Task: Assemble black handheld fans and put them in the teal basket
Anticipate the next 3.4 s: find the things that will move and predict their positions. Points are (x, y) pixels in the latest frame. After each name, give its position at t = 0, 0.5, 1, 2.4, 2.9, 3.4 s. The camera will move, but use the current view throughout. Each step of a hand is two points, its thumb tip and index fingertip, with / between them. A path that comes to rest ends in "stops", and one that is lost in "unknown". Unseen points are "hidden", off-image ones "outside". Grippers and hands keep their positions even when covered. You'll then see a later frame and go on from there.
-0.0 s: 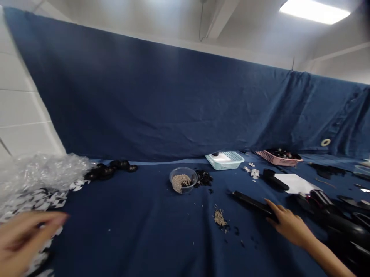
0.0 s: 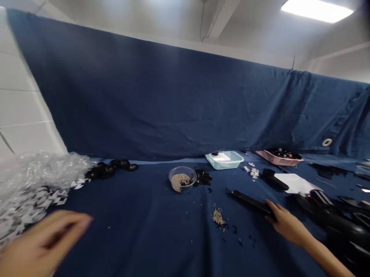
black electric screwdriver: (257, 205) (268, 248) (276, 252) (245, 202) stops
black handheld fan body: (215, 153) (215, 153) (215, 153) (209, 149) (214, 152) (212, 182)
right hand: (270, 213)/(264, 201) (285, 257)/(266, 235) (302, 269)/(298, 244) (210, 152)/(211, 149) (214, 152)/(213, 148) (216, 189)/(200, 183)

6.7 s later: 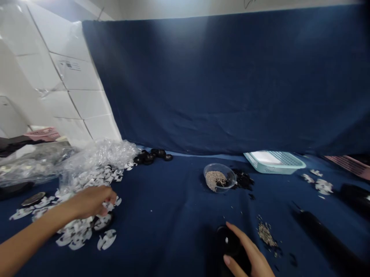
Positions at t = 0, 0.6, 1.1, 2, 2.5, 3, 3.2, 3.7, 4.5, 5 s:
black handheld fan body: (228, 250) (233, 270) (235, 276) outside outside outside outside outside outside (228, 258)
white fan blade: hidden (225, 233) (235, 236) (233, 237) (232, 239) (232, 241) (232, 240) (229, 242) (228, 244) (223, 246)
left hand: (111, 205)/(111, 201) (230, 246)/(222, 230) (225, 234)/(234, 237) (227, 241)/(242, 240) (231, 235)/(239, 249) (228, 238)/(239, 250) (236, 241)/(234, 242) (237, 244)/(232, 237) (168, 213)/(169, 210) (146, 166)/(145, 161)
right hand: (229, 254)/(226, 225) (228, 262)/(227, 226) (230, 261)/(230, 222) (229, 259)/(229, 223) (229, 260)/(229, 223) (230, 261)/(231, 223) (230, 260)/(231, 223) (230, 261)/(229, 224) (230, 264)/(227, 231) (227, 266)/(226, 239)

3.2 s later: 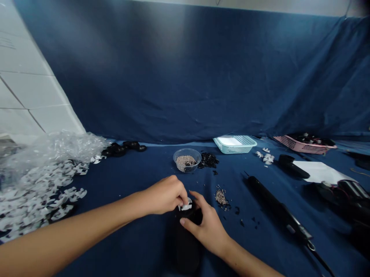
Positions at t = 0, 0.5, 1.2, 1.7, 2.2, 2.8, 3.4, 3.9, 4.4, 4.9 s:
black handheld fan body: (188, 237) (188, 237) (190, 232) (184, 221) (188, 223) (194, 228) (205, 219) (207, 215) (203, 213) (195, 215)
white fan blade: (186, 205) (184, 207) (185, 210) (181, 212) (188, 211) (198, 210) hidden hidden hidden hidden
round black cap with metal mesh: hidden hidden hidden hidden (122, 145) (186, 200) (193, 204) (194, 201) (194, 198) (182, 200)
left hand: (188, 204)/(188, 206) (190, 207)/(188, 203) (129, 192)/(131, 191) (115, 159)/(113, 154) (131, 146)/(129, 144) (188, 218)/(180, 207) (200, 224)/(198, 200) (200, 213)/(197, 182) (199, 207)/(195, 184) (184, 211)/(186, 192)
right hand: (185, 221)/(190, 194) (185, 222)/(188, 194) (185, 224)/(185, 201) (182, 226)/(184, 207) unknown

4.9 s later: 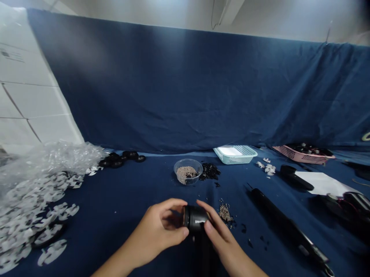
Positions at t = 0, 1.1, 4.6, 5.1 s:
black handheld fan body: (201, 235) (212, 232) hidden hidden
round black cap with metal mesh: (186, 217) (197, 213) hidden hidden
black handheld fan body: hidden (231, 147) (224, 147) (212, 156)
left hand: (190, 231)/(190, 207) (206, 238)/(200, 198) unknown
right hand: (205, 226)/(198, 208) (219, 215)/(208, 203) (226, 145)/(229, 142) unknown

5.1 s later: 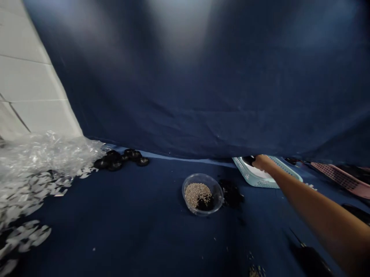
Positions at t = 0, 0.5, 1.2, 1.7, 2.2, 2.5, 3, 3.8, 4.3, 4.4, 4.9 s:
black handheld fan body: (238, 178) (197, 246) outside outside outside outside outside outside outside outside outside
white fan blade: hidden hidden hidden (43, 231) outside outside outside outside outside outside outside

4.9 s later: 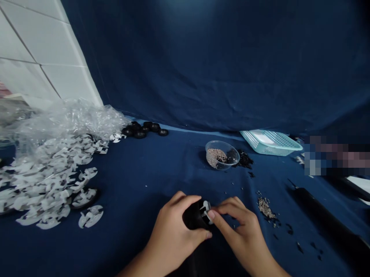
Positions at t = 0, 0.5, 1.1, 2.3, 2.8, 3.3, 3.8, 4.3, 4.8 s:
black handheld fan body: (197, 223) (201, 236) (192, 227) (197, 222) (198, 221) (199, 221) (204, 237) (210, 253) (257, 252)
white fan blade: (206, 212) (212, 217) (205, 216) (207, 219) (204, 220) (201, 222) (205, 223) hidden hidden
round black cap with metal mesh: (163, 132) (163, 132) (163, 132) (163, 132) (159, 133) (160, 133) (212, 197) (205, 208) (216, 200)
right hand: (212, 213)/(210, 219) (220, 217)/(215, 212) (213, 217)/(209, 220) (212, 145)/(214, 146) (154, 134)/(158, 130) (154, 135)/(157, 131) (220, 222)/(233, 203) (213, 240)/(209, 203) (259, 215)/(224, 241)

